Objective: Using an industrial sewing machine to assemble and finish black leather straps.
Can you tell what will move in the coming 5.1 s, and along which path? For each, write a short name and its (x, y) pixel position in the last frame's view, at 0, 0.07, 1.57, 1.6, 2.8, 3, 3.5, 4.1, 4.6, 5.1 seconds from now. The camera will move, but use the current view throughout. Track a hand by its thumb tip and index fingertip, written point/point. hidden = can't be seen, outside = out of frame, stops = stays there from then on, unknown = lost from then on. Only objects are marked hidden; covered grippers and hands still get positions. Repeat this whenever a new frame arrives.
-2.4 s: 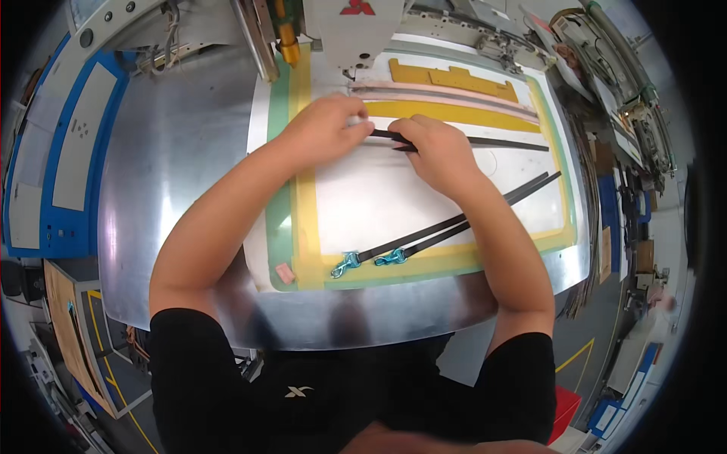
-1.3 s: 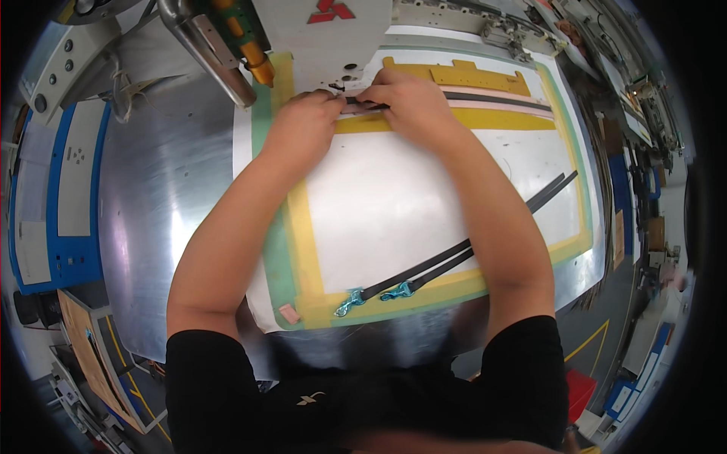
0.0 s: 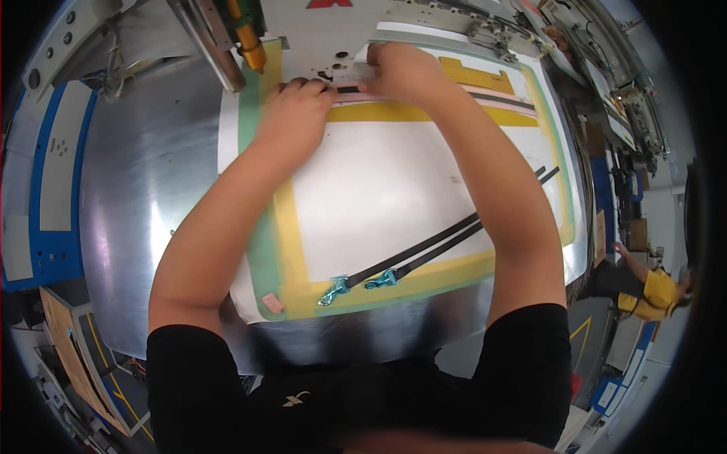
black strap with blue clasp: (468, 94) (485, 97) (433, 90) (431, 91) (437, 92) (434, 87) stops
left hand: (313, 110)/(331, 93) (312, 109)/(330, 93) (310, 111)/(327, 90) (311, 111)/(328, 91) (330, 117)/(330, 107) (325, 117)/(321, 109) (326, 113)/(322, 90) (329, 116)/(322, 88) unknown
right hand: (366, 86)/(377, 68) (379, 86)/(392, 67) (536, 116)/(535, 110) (536, 116)/(534, 110) (366, 107)/(365, 102) (366, 108)/(366, 101) (364, 109)/(362, 98) (374, 103)/(363, 98) stops

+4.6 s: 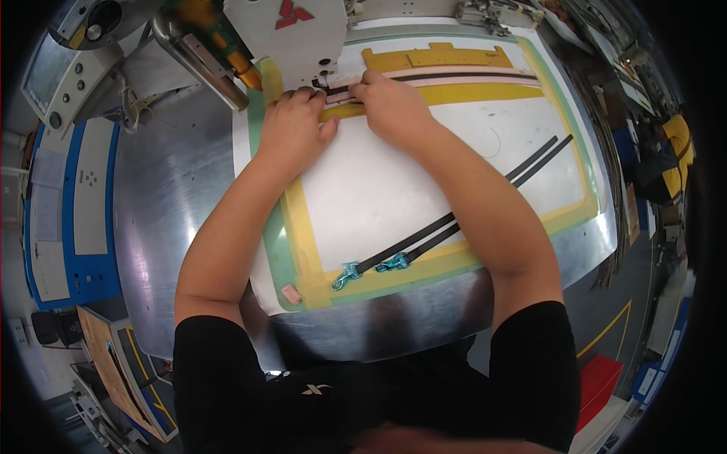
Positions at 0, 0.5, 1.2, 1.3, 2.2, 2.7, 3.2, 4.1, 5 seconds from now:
black strap with blue clasp: (420, 76) (420, 76) (443, 74) (445, 74) (438, 74) (410, 75) (402, 74) (404, 74) (375, 79)
right hand: (373, 103)/(361, 99) (373, 102)/(360, 97) (408, 91)/(389, 84) (412, 91)/(395, 83) (400, 91)/(385, 88) (444, 81)/(430, 78) (436, 84)/(424, 80) (465, 81)/(447, 76) (468, 83)/(452, 77)

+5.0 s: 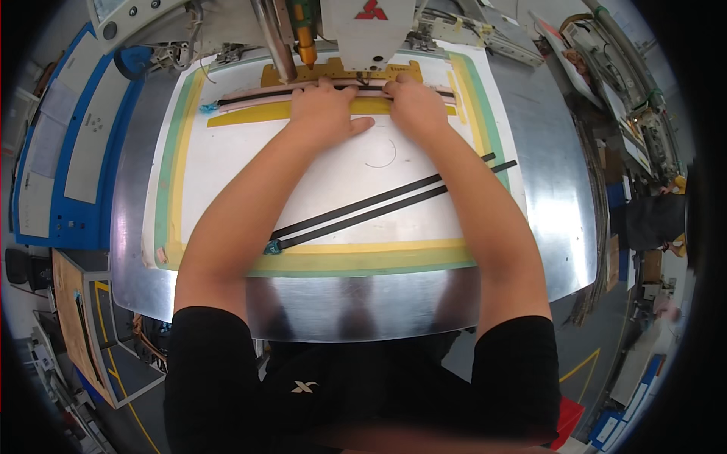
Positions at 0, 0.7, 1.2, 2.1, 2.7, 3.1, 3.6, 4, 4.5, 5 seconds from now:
black strap with blue clasp: (307, 90) (299, 91) (293, 92) (280, 92) (263, 95) (290, 90) (309, 88) (309, 89) (302, 90) (343, 86)
black strap with blue clasp: (366, 203) (366, 203) (366, 203) (366, 203) (366, 203) (366, 203) (366, 203) (366, 203) (366, 203) (392, 199)
black strap with blue clasp: (389, 209) (389, 209) (389, 209) (389, 209) (389, 209) (389, 209) (389, 209) (389, 209) (389, 209) (425, 209)
small black thread snips: hidden hidden hidden (392, 101) (391, 105) (418, 102) hidden hidden hidden hidden
left hand: (363, 121)/(343, 91) (372, 120)/(356, 93) (373, 119)/(357, 92) (372, 119)/(358, 86) (336, 123)/(322, 89) (216, 129)/(203, 105) (228, 126)/(214, 102) (228, 126)/(215, 101) (232, 124)/(215, 100) (271, 117)/(251, 94)
right hand: (400, 100)/(387, 93) (435, 102)/(418, 94) (428, 99)/(411, 93) (405, 101)/(387, 90) (400, 106)/(385, 92) (420, 105)/(408, 91) (431, 100)/(424, 82) (428, 94)/(422, 82) (418, 93)/(419, 85) (416, 206)/(400, 175)

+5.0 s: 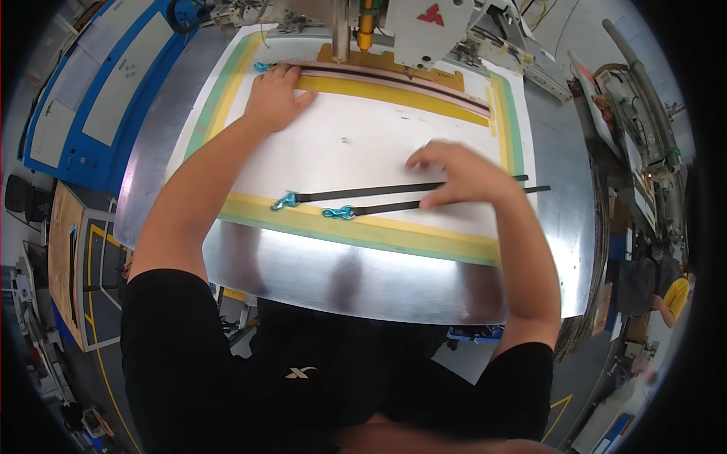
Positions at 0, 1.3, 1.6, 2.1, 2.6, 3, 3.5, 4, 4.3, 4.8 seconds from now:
black strap with blue clasp: (381, 78) (485, 109) (484, 108) (484, 107) (479, 105) (479, 105) (478, 105) (479, 105) (480, 105) (458, 97)
black strap with blue clasp: (403, 188) (436, 186) stops
black strap with blue clasp: (432, 203) (457, 190) stops
small black thread snips: hidden (445, 112) (444, 110) (423, 103) (423, 101) (423, 103) (422, 103) (421, 102) hidden hidden
left hand: (309, 92)/(294, 66) (393, 109)/(392, 78) (387, 100)/(389, 75) (396, 109)/(391, 80) stops
right hand: (424, 197)/(415, 167) (444, 112)/(448, 109) (441, 110)/(445, 106) (429, 105)/(423, 94) stops

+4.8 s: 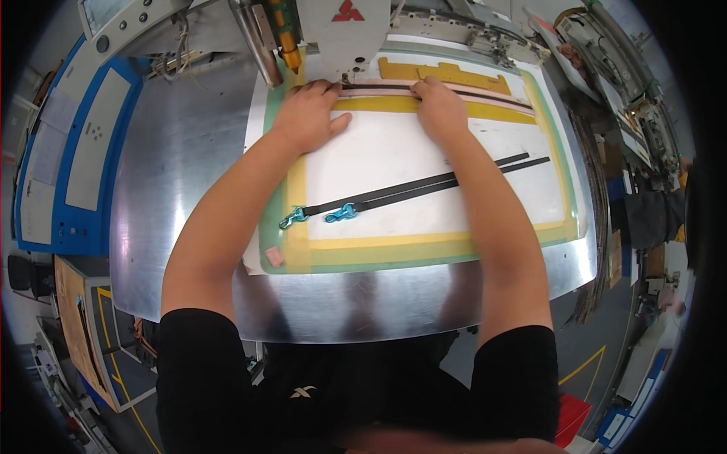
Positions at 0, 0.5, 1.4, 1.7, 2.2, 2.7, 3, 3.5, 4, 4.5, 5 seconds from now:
black strap with blue clasp: (407, 87) (404, 88) (416, 89) (409, 89) (412, 88) (420, 88) (417, 87) (421, 87) (358, 85) (366, 84) (365, 82)
left hand: (345, 117)/(336, 88) (361, 117)/(350, 93) (376, 116)/(366, 91) (379, 114)/(374, 89) (394, 115)/(386, 92) (416, 120)/(403, 92) (427, 122)/(408, 90) (438, 124)/(413, 91) (437, 121)/(411, 89) (444, 125)/(416, 89) (448, 123)/(425, 90)
right hand: (425, 97)/(415, 93) (420, 99)/(411, 95) (444, 101)/(430, 94) (438, 100)/(426, 95) (445, 102)/(429, 96) (467, 103)/(453, 97) (463, 104)/(449, 97) (478, 105)/(462, 97) (503, 108)/(488, 100) (484, 105)/(471, 95) (478, 107)/(464, 94)

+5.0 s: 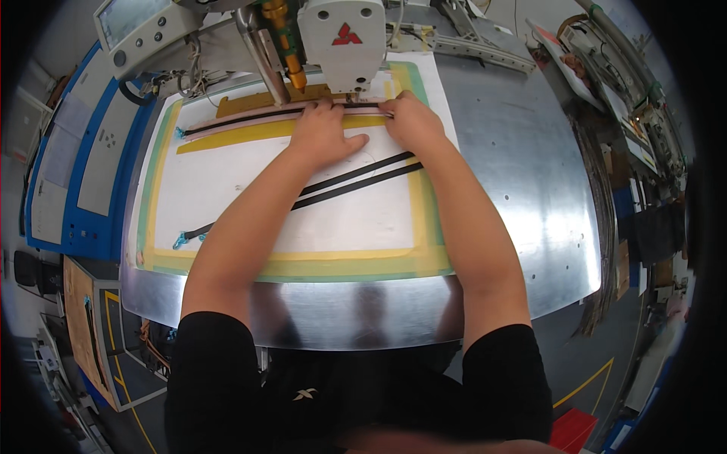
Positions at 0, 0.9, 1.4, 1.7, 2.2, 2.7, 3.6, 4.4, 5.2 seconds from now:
black strap with blue clasp: (278, 112) (257, 116) (266, 118) (268, 116) (255, 114) (309, 256) (310, 259) (358, 236) (335, 257)
small black thread snips: hidden (375, 127) (379, 127) (379, 128) (377, 127) (393, 120) (359, 123) hidden hidden
left hand: (360, 139)/(341, 110) (334, 143)/(317, 110) (188, 136)/(178, 136) (193, 130)/(183, 129) (220, 198)/(208, 210) (262, 430)/(256, 396) (205, 431)/(201, 420) (225, 48)/(219, 46) outside
right hand: (395, 119)/(384, 108) (378, 129)/(368, 117) (382, 130)/(374, 119) (380, 129)/(372, 118) (378, 130)/(371, 115) (389, 128)/(393, 114) (369, 128)/(355, 115) (364, 269)/(353, 246) (330, 284)/(334, 275)

